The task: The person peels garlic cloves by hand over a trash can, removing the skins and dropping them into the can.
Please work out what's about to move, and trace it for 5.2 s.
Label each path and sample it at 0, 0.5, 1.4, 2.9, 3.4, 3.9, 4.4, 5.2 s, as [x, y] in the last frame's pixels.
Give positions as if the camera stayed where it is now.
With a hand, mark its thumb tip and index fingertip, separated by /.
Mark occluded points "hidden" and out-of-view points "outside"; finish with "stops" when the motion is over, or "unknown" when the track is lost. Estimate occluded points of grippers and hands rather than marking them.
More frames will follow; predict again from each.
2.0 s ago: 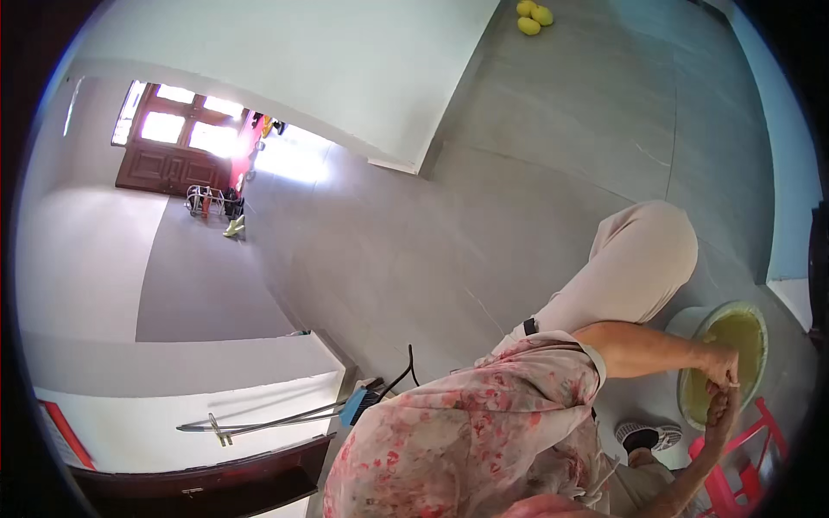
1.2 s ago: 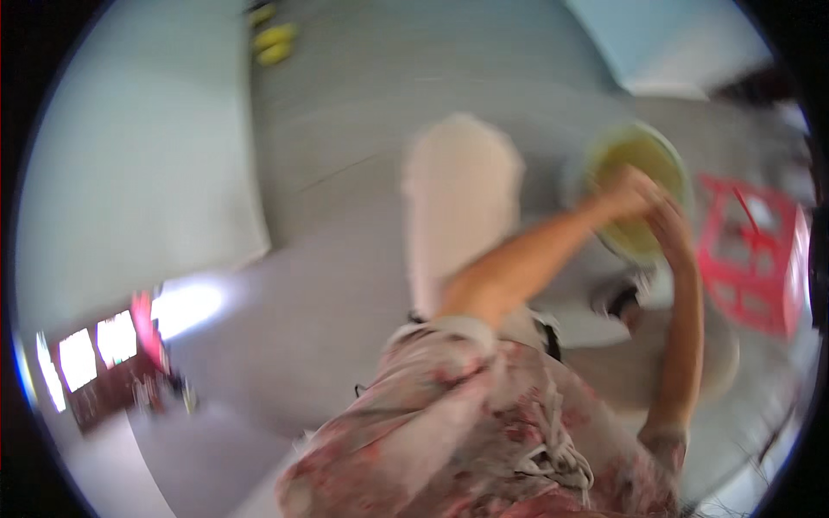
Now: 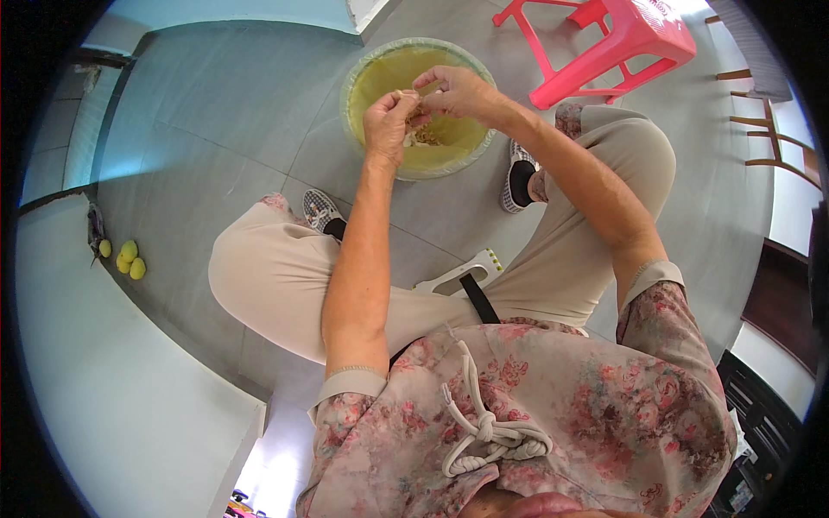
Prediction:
right hand: [423, 101]/[421, 94] [427, 100]/[421, 102] [427, 87]/[427, 92] [430, 75]/[427, 67] [426, 90]/[414, 86] [428, 84]/[423, 89] [428, 89]/[427, 85] [427, 91]/[422, 95]

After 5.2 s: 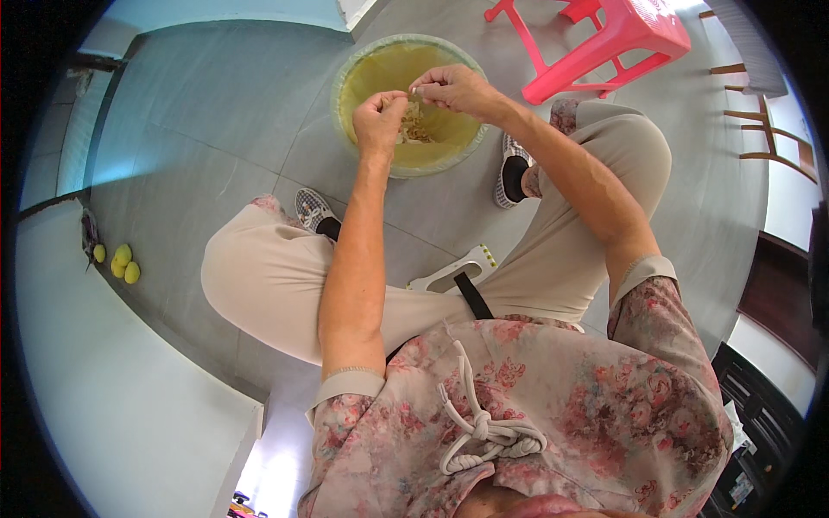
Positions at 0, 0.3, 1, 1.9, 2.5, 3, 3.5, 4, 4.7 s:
unpeeled garlic cloves: [409, 96] [406, 98] [409, 101] [400, 97] [395, 111] [427, 95] [420, 90] [400, 96] [401, 97]
left hand: [403, 100]/[404, 96] [411, 97]/[408, 97] [410, 101]/[410, 103] [407, 97]/[406, 98] [392, 87]/[399, 93] [422, 94]/[420, 101] [414, 88]/[413, 93] [406, 95]/[407, 101] [400, 98]/[400, 104]
right hand: [417, 89]/[413, 92] [421, 92]/[417, 92] [418, 94]/[420, 96] [409, 90]/[418, 104] [414, 84]/[417, 93] [431, 81]/[431, 86] [425, 74]/[418, 76] [412, 88]/[407, 91] [410, 85]/[405, 86]

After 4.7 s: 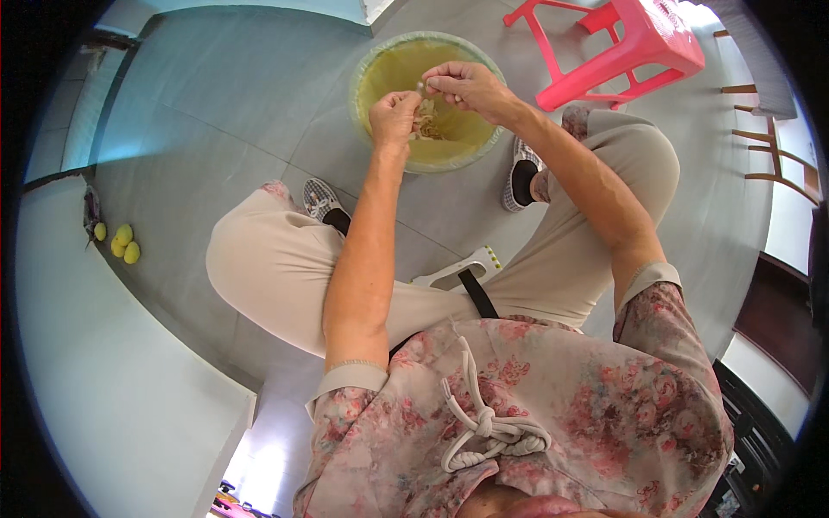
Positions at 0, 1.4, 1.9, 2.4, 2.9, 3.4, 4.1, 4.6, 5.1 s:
unpeeled garlic cloves: [421, 93] [418, 116] [413, 105] [417, 105] [432, 97] [435, 93] [420, 88] stops
left hand: [419, 94]/[419, 100] [414, 88]/[420, 98] [396, 82]/[423, 89] [411, 91]/[422, 85] [429, 90]/[439, 92] [430, 88]/[442, 88] [421, 88]/[440, 94] [429, 90]/[444, 102] [425, 89]/[437, 97]
right hand: [431, 82]/[426, 82] [448, 77]/[438, 82] [443, 72]/[434, 86] [428, 102]/[428, 107] [428, 101]/[437, 115] [438, 96]/[443, 109] [427, 89]/[442, 107] [435, 99]/[448, 111] [444, 93]/[449, 95]

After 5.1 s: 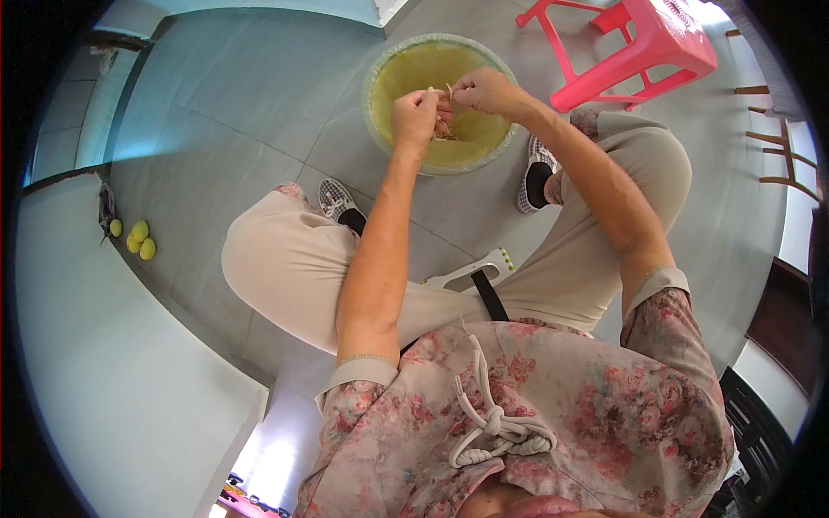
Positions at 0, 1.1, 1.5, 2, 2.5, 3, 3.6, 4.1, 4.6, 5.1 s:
left hand: [436, 92]/[448, 99] [437, 98]/[440, 99] [431, 100]/[430, 102] [429, 96]/[428, 97] [430, 94]/[429, 96] [433, 101]/[432, 104] [432, 99]/[434, 102] stops
right hand: [455, 95]/[460, 97] [441, 87]/[442, 95] [438, 91]/[437, 101] [448, 80]/[445, 73] [440, 91]/[435, 95] [445, 89]/[448, 96] [442, 94]/[438, 98] [443, 94]/[440, 92] stops

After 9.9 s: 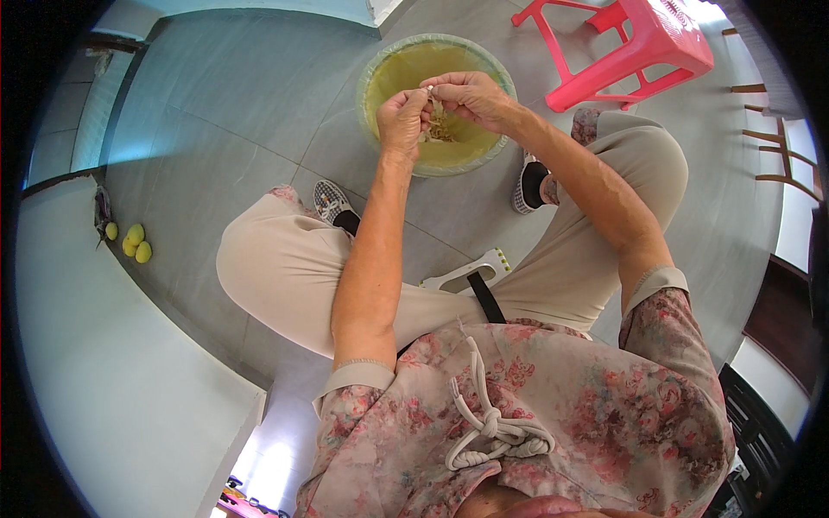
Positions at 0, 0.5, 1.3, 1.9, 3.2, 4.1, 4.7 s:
unpeeled garlic cloves: [429, 93] [428, 95] [413, 112] [417, 111] [459, 111] [445, 105] hidden
left hand: [424, 90]/[426, 99] [423, 90]/[425, 96] [405, 85]/[424, 91] [400, 87]/[428, 88] [441, 88]/[459, 107] [436, 91]/[446, 94] [436, 88]/[449, 84]
right hand: [435, 90]/[425, 89] [438, 84]/[424, 84] [454, 75]/[448, 80] [425, 115]/[427, 117] [461, 83]/[461, 93] [440, 89]/[447, 97] [454, 76]/[450, 85]

